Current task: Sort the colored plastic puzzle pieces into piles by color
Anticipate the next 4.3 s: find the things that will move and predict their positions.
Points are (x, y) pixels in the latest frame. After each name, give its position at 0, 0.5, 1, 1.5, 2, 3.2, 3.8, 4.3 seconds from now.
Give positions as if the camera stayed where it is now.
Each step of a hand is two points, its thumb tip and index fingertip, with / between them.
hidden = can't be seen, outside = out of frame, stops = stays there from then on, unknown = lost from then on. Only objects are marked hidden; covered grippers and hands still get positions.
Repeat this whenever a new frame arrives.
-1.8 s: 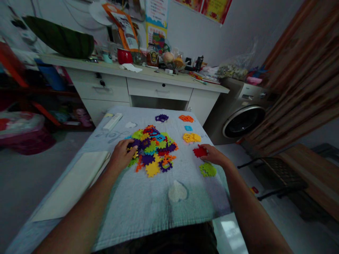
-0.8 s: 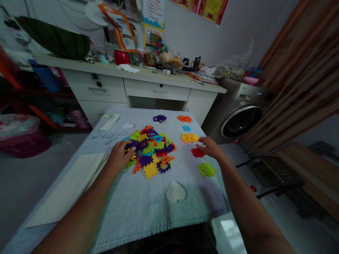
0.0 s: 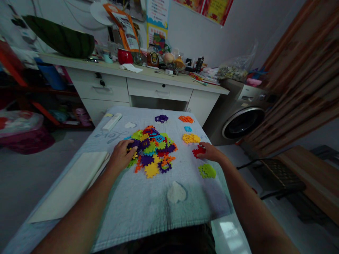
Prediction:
lime green puzzle piece: hidden hidden (160, 146) (165, 144) (167, 145) (199, 164) (199, 167) (199, 169)
left hand: (136, 147)/(135, 143) (136, 147)/(135, 143) (136, 146)/(135, 142) (137, 145)/(136, 141) (138, 146)/(136, 142) (136, 146)/(136, 142) (137, 148)/(135, 142) (133, 154)/(136, 143)
right hand: (198, 154)/(199, 145) (185, 152)/(185, 144) (161, 151)/(162, 144) (166, 149)/(165, 141) (167, 151)/(167, 141) (206, 170)/(198, 159) (179, 164)/(176, 153) (156, 150)/(150, 147)

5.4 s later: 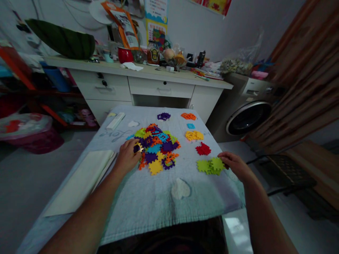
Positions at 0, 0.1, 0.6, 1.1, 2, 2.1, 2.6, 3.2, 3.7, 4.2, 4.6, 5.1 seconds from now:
lime green puzzle piece: (172, 139) (172, 139) (172, 139) (172, 137) (195, 163) (198, 165) (199, 164) (199, 164) (199, 164) hidden hidden hidden
lime green puzzle piece: (166, 133) (166, 133) (166, 133) (166, 133) (166, 133) (166, 133) (166, 133) (169, 133) (191, 147) (200, 164) hidden hidden
right hand: (220, 158)/(218, 158) (220, 159)/(217, 159) (209, 157)/(207, 154) (175, 139)/(175, 133) (202, 161)/(194, 163) (205, 163)/(196, 165) (183, 143)/(178, 141) (172, 138)/(168, 130) (198, 153)/(190, 144) (208, 171)/(197, 161) (180, 159)/(173, 154) (181, 155)/(176, 152)

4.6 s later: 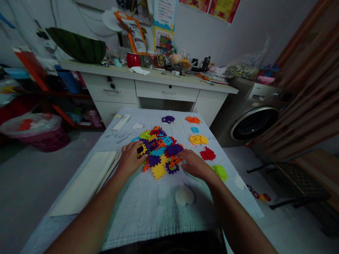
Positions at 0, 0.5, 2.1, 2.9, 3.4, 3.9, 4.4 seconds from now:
orange puzzle piece: (176, 161) (177, 159) hidden (190, 119) stops
yellow square frame piece: (141, 150) (142, 151) (147, 147) (146, 147) (147, 147) (176, 130) (194, 130)

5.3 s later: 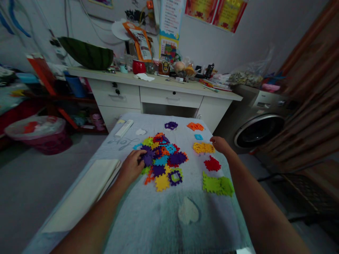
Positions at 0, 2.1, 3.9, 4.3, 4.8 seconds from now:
purple puzzle piece: (175, 159) (174, 126) (173, 126) (173, 126) hidden
purple puzzle piece: (178, 158) (178, 158) (175, 127) stops
right hand: (215, 144)/(209, 142) (176, 129)/(175, 128) (179, 129)/(178, 128) (179, 131)/(178, 129) (179, 153)/(177, 146)

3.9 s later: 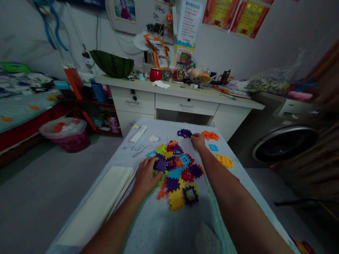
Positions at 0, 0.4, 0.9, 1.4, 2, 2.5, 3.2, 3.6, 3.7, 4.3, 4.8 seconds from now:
purple puzzle piece: (196, 171) (196, 171) (196, 171) (196, 170) (187, 134) (179, 133) (181, 134) (181, 134) hidden hidden hidden
purple square puzzle piece: (160, 163) (160, 163) (160, 165) (160, 164) (160, 164) (160, 164) (160, 163) (161, 159) (172, 146) (184, 135) (183, 136)
right hand: (192, 138)/(192, 136) (193, 139)/(191, 137) (194, 166)/(192, 157) (200, 171)/(197, 166) (191, 139)/(191, 137) (182, 134)/(180, 133) (166, 160)/(164, 154) (168, 154)/(168, 153) (175, 143)/(176, 143) (185, 138)/(188, 136) (169, 144)/(171, 142)

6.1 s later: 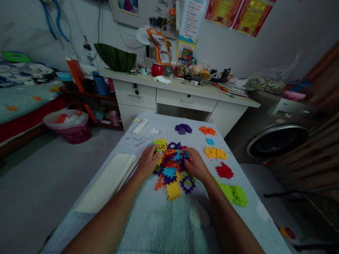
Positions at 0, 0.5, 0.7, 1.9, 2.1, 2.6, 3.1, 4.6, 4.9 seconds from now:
purple puzzle piece: (183, 159) (184, 160) (186, 157) (184, 129) (184, 129) (184, 129) hidden hidden hidden
purple frame puzzle piece: (173, 147) (173, 147) (173, 147) (173, 147) (173, 147) (172, 145) (181, 135) (182, 129) (182, 129)
small purple puzzle piece: hidden hidden hidden hidden hidden hidden (178, 147) (179, 144) (187, 138)
right hand: (187, 162)/(181, 152) (188, 165)/(184, 159) (188, 158)/(190, 156) (186, 137)/(186, 135) (183, 143)/(181, 141) (177, 149)/(174, 146) (186, 135)/(184, 136) (183, 142)/(184, 140) (187, 135)/(190, 135)

